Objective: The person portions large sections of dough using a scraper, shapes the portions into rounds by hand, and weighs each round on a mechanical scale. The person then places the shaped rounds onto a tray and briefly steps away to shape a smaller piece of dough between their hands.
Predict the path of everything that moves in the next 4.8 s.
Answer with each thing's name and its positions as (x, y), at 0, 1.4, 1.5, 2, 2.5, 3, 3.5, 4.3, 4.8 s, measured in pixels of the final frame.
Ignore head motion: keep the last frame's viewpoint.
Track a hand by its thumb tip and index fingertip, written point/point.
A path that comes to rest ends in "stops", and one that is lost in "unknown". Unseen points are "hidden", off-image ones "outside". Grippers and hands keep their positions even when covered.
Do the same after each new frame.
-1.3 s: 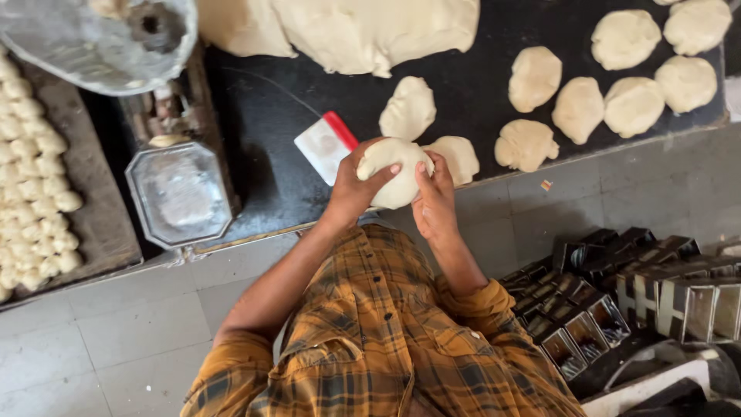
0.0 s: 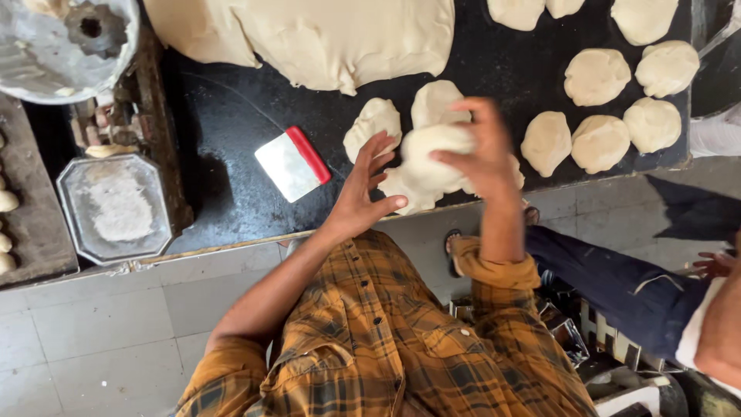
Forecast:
oval dough portion: (438, 154) (308, 171) (328, 171) (502, 113) (515, 74) stops
round dough portion: (408, 192) (408, 192) (408, 192) (408, 192) (408, 192) (394, 191) (270, 197) (272, 210) (364, 199)
left hand: (404, 200)/(382, 137) (308, 180)/(266, 152) (333, 177)/(311, 150) (456, 127)/(438, 87) (358, 187)/(360, 183) (366, 197)/(365, 171) (266, 204)/(260, 175) (271, 211)/(271, 180) (374, 193)/(366, 174)
right hand: (433, 156)/(454, 116) (324, 180)/(322, 159) (346, 181)/(348, 163) (517, 111)/(553, 97) (413, 155)/(432, 146) (409, 185)/(421, 185) (329, 97)/(334, 63) (400, 227)/(357, 160) (387, 194)/(381, 194)

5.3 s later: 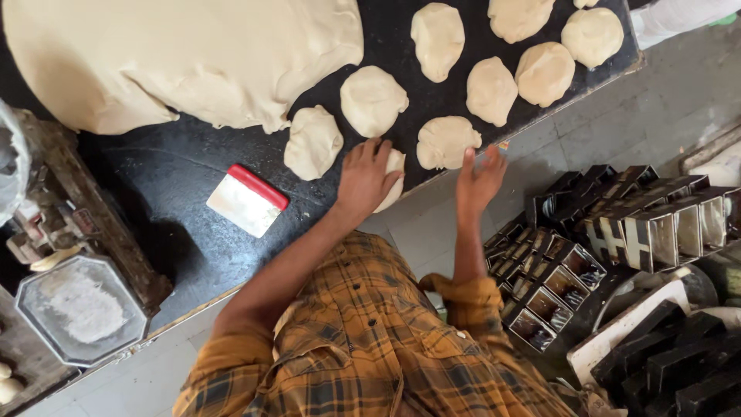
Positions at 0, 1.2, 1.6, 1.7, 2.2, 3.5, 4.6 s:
round dough portion: (390, 180) (372, 175) stops
creased dough portion: (447, 141) (254, 254) (249, 245) (250, 239) (291, 208) (450, 132) (450, 132)
small dough piece: hidden (257, 108) (304, 288) (309, 335) hidden hidden hidden
left hand: (400, 173)/(388, 142) (222, 262)/(225, 243) (204, 255)/(212, 237) (204, 249)/(213, 228) (264, 228)/(244, 217) (269, 127)/(257, 84) (235, 171)/(208, 146)
right hand: (464, 150)/(482, 145) (259, 122)/(252, 99) (303, 278)/(306, 274) (328, 339)/(306, 318) (305, 231)/(289, 204) (349, 152)/(353, 126) (242, 222)/(234, 181)

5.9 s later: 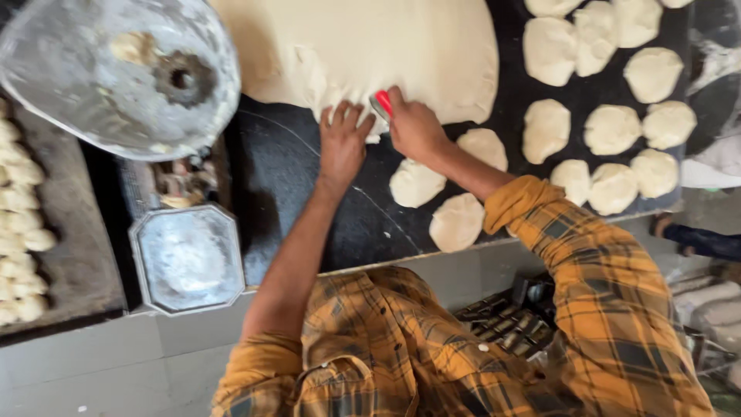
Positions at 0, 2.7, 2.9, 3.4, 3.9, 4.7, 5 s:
dough scraper with red handle: (381, 107) (373, 139) (373, 139) (373, 139) (381, 146) (328, 152) (410, 122)
soft dough lump: hidden hidden hidden hidden (331, 153) (337, 196) (343, 190)
large dough slab: (359, 52) (365, 51) (364, 51) (392, 76) stops
left hand: (360, 137)/(372, 119) (371, 90)/(333, 43) (373, 96)/(335, 46) (351, 154)/(298, 122) (335, 134)/(312, 131) (337, 197)/(321, 188) (355, 196)/(328, 176)

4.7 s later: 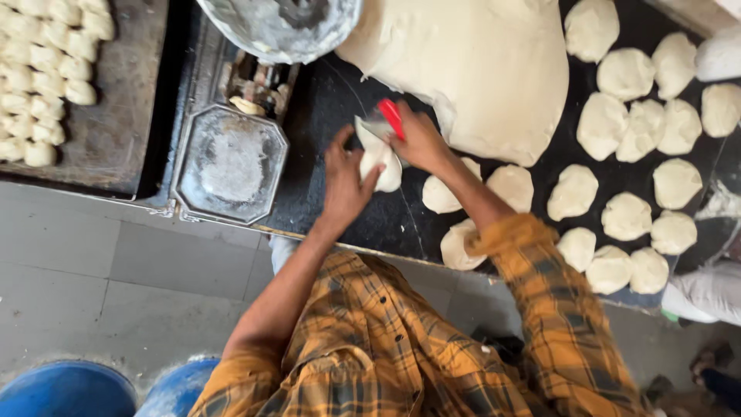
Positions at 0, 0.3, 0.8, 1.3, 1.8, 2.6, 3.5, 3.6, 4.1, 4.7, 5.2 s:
dough scraper with red handle: (382, 123) (483, 116) (429, 229) (402, 219) (391, 211) (365, 190) stops
soft dough lump: (380, 162) (385, 161) (393, 186) (234, 185) (205, 184) (210, 172) (228, 176) (228, 176) (228, 176) (221, 160) (212, 158)
small dough scrap: hidden hidden hidden hidden hidden (274, 177) (366, 107) stops
small dough piece: hidden hidden hidden hidden hidden hidden hidden hidden hidden (274, 188) (437, 323)
left hand: (381, 163)/(368, 149) (394, 170)/(377, 142) (405, 177)/(392, 170) (223, 150)/(172, 129) (63, 129)/(66, 111) (250, 200)/(254, 154) (299, 237)/(283, 166) (298, 235)/(285, 164) (133, 235)/(161, 170) (255, 187)/(266, 152) (260, 204)/(271, 144)
right hand: (387, 134)/(395, 102) (475, 114)/(494, 96) (428, 228)/(439, 214) (402, 217)/(414, 204) (390, 211)/(406, 196) (262, 192)/(251, 173) (395, 171)/(412, 150) (382, 175)/(388, 160) (352, 199)/(352, 190) (279, 187)/(269, 173) (423, 282)/(411, 257)

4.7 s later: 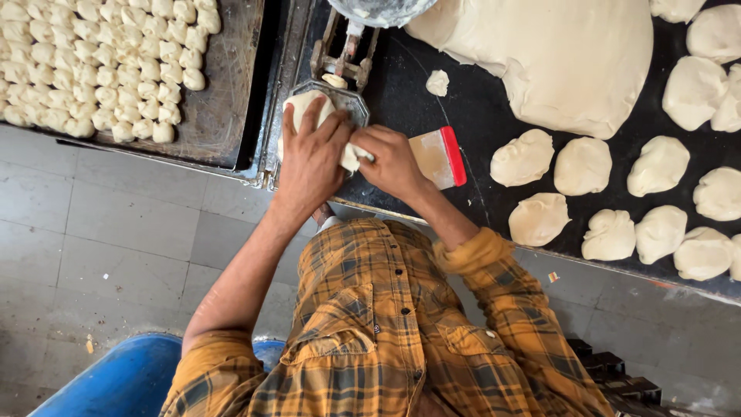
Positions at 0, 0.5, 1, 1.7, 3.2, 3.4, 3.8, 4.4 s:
soft dough lump: (315, 125) (307, 123) (306, 139) (306, 139) (306, 139) (306, 139) (306, 139) (309, 129)
small dough piece: (355, 155) (528, 268) hidden hidden hidden hidden hidden hidden
left hand: (340, 153)/(353, 119) (343, 169)/(356, 112) (350, 231)/(345, 173) (257, 293)/(271, 308) (213, 270)/(222, 277) (207, 263)/(216, 268) (204, 245)/(207, 252) (309, 187)/(296, 135)
right hand: (359, 154)/(352, 140) (511, 229)/(501, 203) (421, 126)/(423, 115) (403, 131)/(405, 121) (396, 133)/(403, 123) (395, 134)/(402, 124) (397, 135)/(400, 124) (330, 168)/(333, 148)

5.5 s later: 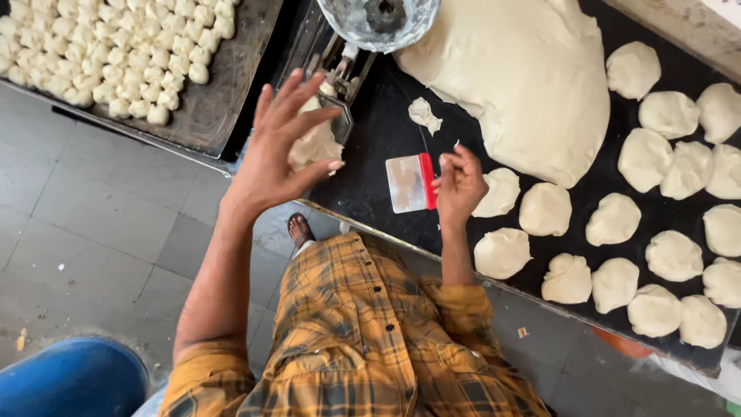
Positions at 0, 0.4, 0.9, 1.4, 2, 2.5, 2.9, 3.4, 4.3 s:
soft dough lump: (315, 139) (315, 139) (315, 139) (315, 139) (315, 139) (307, 132) (346, 152) (421, 247) (485, 283)
left hand: (341, 166)/(336, 114) (245, 198)/(239, 178) (245, 171)/(235, 155) (266, 149)/(248, 130) (248, 122)/(236, 103) (305, 131)/(273, 102) (350, 167)/(338, 142) (425, 231)/(432, 219) (448, 227)/(457, 199)
right hand: (440, 157)/(452, 141) (426, 218)/(428, 209) (409, 211)/(410, 202) (407, 217)/(408, 209) (394, 221)/(397, 213) (385, 221)/(389, 213) (390, 225)/(408, 192) (432, 245)/(445, 244) (496, 280)/(513, 266)

